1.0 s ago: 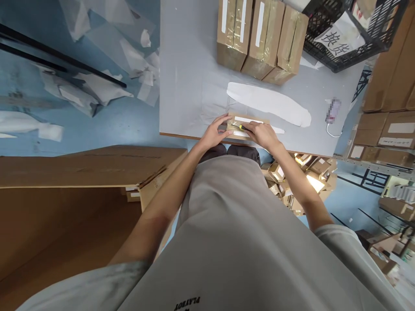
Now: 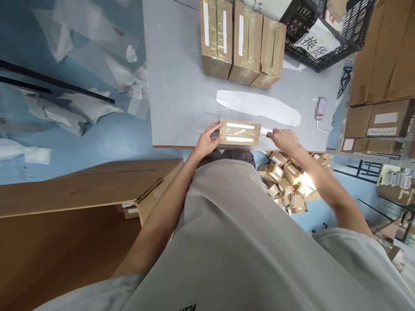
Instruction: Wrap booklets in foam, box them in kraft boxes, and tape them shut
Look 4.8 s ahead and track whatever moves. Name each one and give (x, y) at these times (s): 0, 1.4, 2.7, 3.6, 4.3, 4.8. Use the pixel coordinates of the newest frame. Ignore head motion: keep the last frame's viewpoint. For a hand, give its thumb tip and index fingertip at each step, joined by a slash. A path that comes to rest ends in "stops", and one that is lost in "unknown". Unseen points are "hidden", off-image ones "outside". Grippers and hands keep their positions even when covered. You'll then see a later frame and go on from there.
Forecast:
black and yellow utility knife: (270, 135) hidden (230, 145) (259, 141) (258, 146) (266, 142)
left hand: (226, 137)/(223, 124) (229, 128)/(225, 124) (223, 127)/(225, 124) (250, 142)/(255, 133) (250, 141)/(256, 136) (238, 139)/(244, 130)

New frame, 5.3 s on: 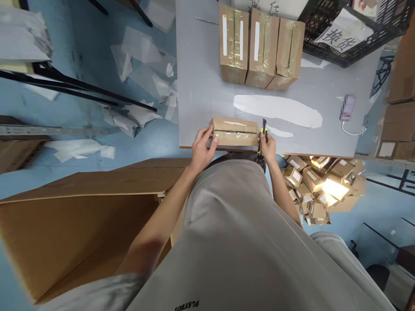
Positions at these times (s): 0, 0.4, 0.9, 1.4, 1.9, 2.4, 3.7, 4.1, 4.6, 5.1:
small kraft box: (235, 132) (240, 132) (241, 132) (243, 134) (246, 135) (249, 133) (252, 127) stops
left hand: (217, 137)/(217, 127) (222, 129)/(218, 129) (222, 130)/(221, 131) (228, 136)/(226, 129) (223, 143)/(228, 143) (243, 137)/(237, 132) (250, 144)/(250, 112) (251, 144)/(247, 112) (253, 143)/(246, 112) (252, 142)/(248, 116)

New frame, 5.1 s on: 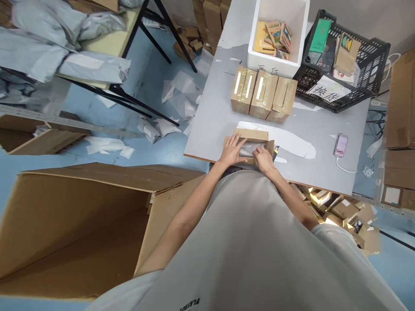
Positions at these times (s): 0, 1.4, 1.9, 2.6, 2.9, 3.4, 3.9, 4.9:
small kraft box: (250, 148) (248, 145) (252, 146) (252, 148) (251, 148) (252, 137) (246, 142) (252, 148)
white foam sheet: (250, 149) (250, 149) (256, 143) (267, 132) (269, 130) (270, 127) (257, 140) (289, 134)
left hand: (246, 162)/(246, 139) (242, 152)/(244, 141) (238, 151)/(239, 139) (236, 148)/(236, 135) (242, 149)/(244, 135) (248, 143)/(249, 146) (245, 151)/(246, 137) (265, 152)/(266, 140)
right hand: (255, 155)/(253, 155) (260, 153)/(255, 150) (262, 149)/(263, 148) (272, 133)/(271, 139) (272, 132)/(272, 137) (277, 136)/(276, 126) (260, 148)/(259, 149) (279, 137)/(285, 129)

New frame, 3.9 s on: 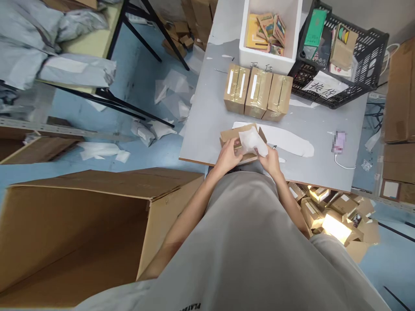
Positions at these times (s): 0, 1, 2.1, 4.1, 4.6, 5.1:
small kraft box: (241, 144) (245, 151) (240, 138) (232, 143) stops
white foam sheet: (253, 142) (286, 135) hidden (289, 142) stops
blue and yellow booklet: hidden hidden (238, 143) (235, 141) (246, 121) (254, 116)
left hand: (241, 153)/(241, 139) (262, 155)/(262, 142) (220, 133)/(225, 124) unknown
right hand: (256, 150)/(255, 151) (274, 141)/(281, 131) unknown

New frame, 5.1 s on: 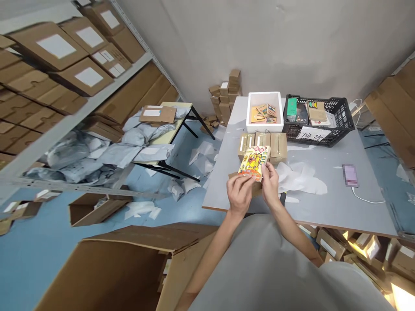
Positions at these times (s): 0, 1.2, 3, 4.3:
blue and yellow booklet: (254, 162) (252, 160) (262, 173) (243, 165)
left hand: (250, 180)/(255, 177) (252, 181)/(250, 174) (255, 189)/(263, 184) (240, 172)/(237, 166)
right hand: (261, 164)/(258, 164) (252, 170)/(250, 169) unknown

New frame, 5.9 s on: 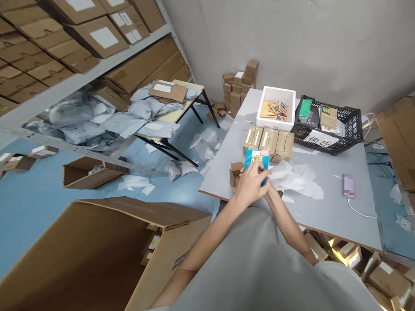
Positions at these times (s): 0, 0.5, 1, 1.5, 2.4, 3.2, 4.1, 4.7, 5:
small kraft box: (239, 175) (239, 175) (239, 175) (239, 175) (252, 166) (244, 171) stops
white foam sheet: (296, 180) (296, 180) (296, 180) (296, 180) (296, 180) (284, 169) (261, 154) (250, 178) (242, 177)
blue and yellow booklet: (257, 162) (261, 159) (252, 162) (255, 175) (281, 114) stops
left hand: (267, 177)/(270, 175) (256, 165)/(254, 155) (256, 162)/(258, 160) (249, 177)/(248, 173) (257, 161)/(256, 158) (287, 192)/(286, 176) (251, 172)/(252, 167) (246, 182)/(244, 182) (244, 170)/(243, 169)
right hand: (257, 164)/(249, 167) (267, 162)/(263, 164) (241, 177)/(237, 176) (261, 174)/(259, 176) (298, 161)/(297, 160) (285, 174)/(284, 174) (261, 167)/(264, 153) (259, 166)/(261, 158) (246, 181)/(245, 171)

